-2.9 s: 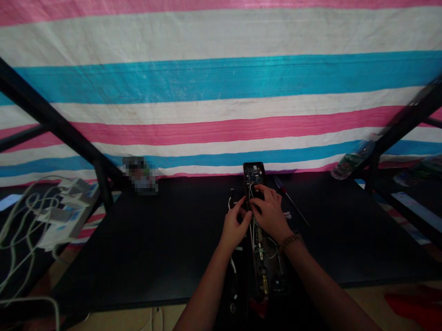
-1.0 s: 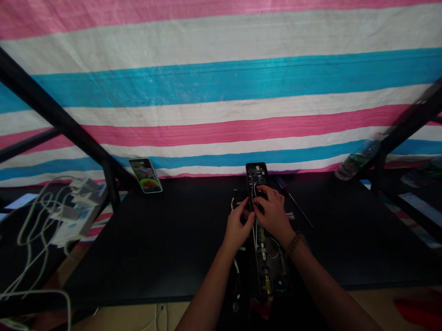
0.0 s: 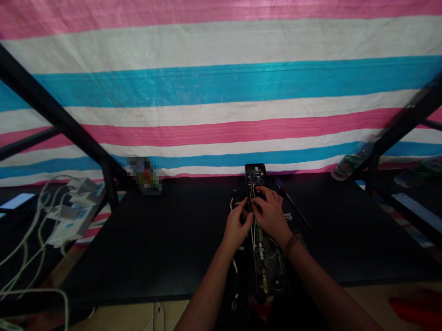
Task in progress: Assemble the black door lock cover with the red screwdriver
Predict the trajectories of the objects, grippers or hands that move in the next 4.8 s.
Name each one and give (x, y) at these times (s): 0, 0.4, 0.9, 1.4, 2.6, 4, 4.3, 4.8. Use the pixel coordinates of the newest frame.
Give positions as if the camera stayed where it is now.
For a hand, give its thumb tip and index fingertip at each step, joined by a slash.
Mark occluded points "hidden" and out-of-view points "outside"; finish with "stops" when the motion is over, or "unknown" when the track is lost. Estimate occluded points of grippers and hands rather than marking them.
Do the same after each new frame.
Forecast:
right hand: (255, 205)/(251, 204) (255, 205)/(251, 204) (255, 204)/(251, 205) (255, 204)/(251, 205) (265, 191)/(260, 187) (249, 182)/(247, 185) stops

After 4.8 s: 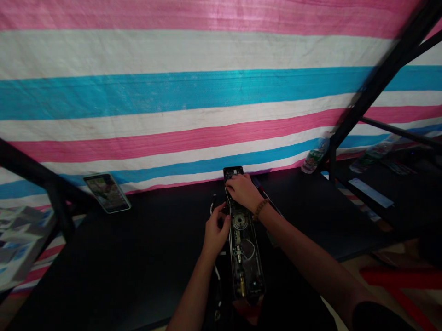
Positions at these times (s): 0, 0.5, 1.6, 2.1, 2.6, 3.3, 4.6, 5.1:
left hand: (228, 216)/(226, 204) (228, 216)/(227, 206) (228, 217)/(228, 207) (228, 218)/(228, 208) (229, 219)/(228, 209) (216, 215)/(219, 209) (219, 224)/(224, 211) (208, 217)/(209, 211)
right hand: (227, 188)/(227, 190) (230, 186)/(228, 189) (230, 187)/(229, 187) (229, 188)/(227, 189) (229, 188)/(227, 189) (241, 188)/(237, 187) unknown

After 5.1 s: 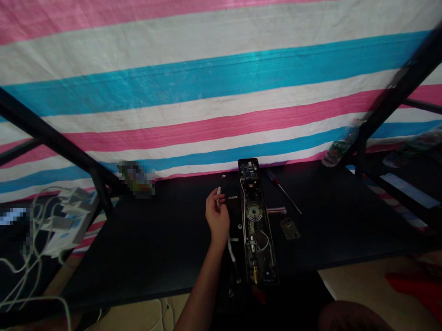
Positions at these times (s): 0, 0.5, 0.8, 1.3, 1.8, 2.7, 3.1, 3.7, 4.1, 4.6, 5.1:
white flat ribbon cable: (231, 250) (230, 245) (253, 244) (264, 234) (282, 224) (280, 222) (276, 223) (275, 221) stops
left hand: (223, 204)/(224, 198) (234, 229)/(230, 233) (263, 241)/(257, 243) (265, 240)/(253, 228) (296, 257)/(281, 231) (281, 251)/(287, 240) (279, 256)/(286, 244) stops

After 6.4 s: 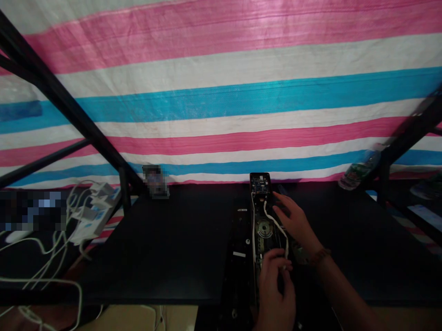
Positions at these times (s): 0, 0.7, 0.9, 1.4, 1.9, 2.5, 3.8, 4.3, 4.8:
white flat ribbon cable: (285, 238) (264, 241) (259, 241) (258, 241) (252, 241) (255, 223) (253, 240) (257, 252) (255, 248)
small brass-colored metal plate: (300, 253) (300, 253) (299, 249) (275, 233) (267, 233) (295, 255) (262, 234) (265, 235) (267, 236)
left hand: (284, 271)/(291, 268) (257, 261)/(248, 251) (249, 257)/(242, 249) (250, 263)/(245, 258) (242, 260)/(237, 255) (265, 231)/(270, 223) (253, 256)/(257, 239) (262, 255)/(262, 248) (259, 257)/(256, 254)
right hand: (276, 207)/(273, 195) (296, 245)/(293, 236) (295, 246)/(293, 239) (274, 232)/(271, 225) (265, 232)/(266, 226) (295, 258)/(292, 245) (260, 225)/(258, 218) (263, 227)/(263, 221) (265, 229)/(265, 222)

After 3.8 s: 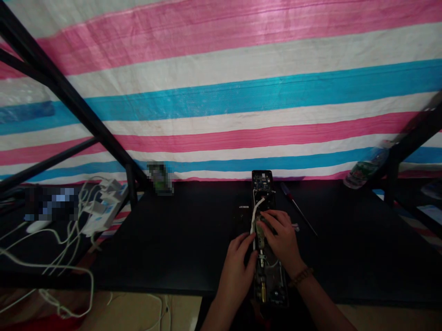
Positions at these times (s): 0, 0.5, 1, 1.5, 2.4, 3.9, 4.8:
white flat ribbon cable: (253, 235) (257, 247) (255, 242) (245, 240) (281, 252) (284, 236) (281, 235)
left hand: (253, 251)/(257, 235) (261, 249)/(262, 243) (258, 251)/(256, 249) (250, 253)/(248, 251) (285, 280)/(291, 284) (293, 308)/(302, 285) (293, 306)/(299, 282)
right hand: (261, 220)/(259, 214) (264, 223)/(264, 217) (266, 225)/(265, 218) (264, 225)/(265, 220) (279, 210)/(270, 200) (272, 191)/(264, 193) (271, 191)/(266, 192)

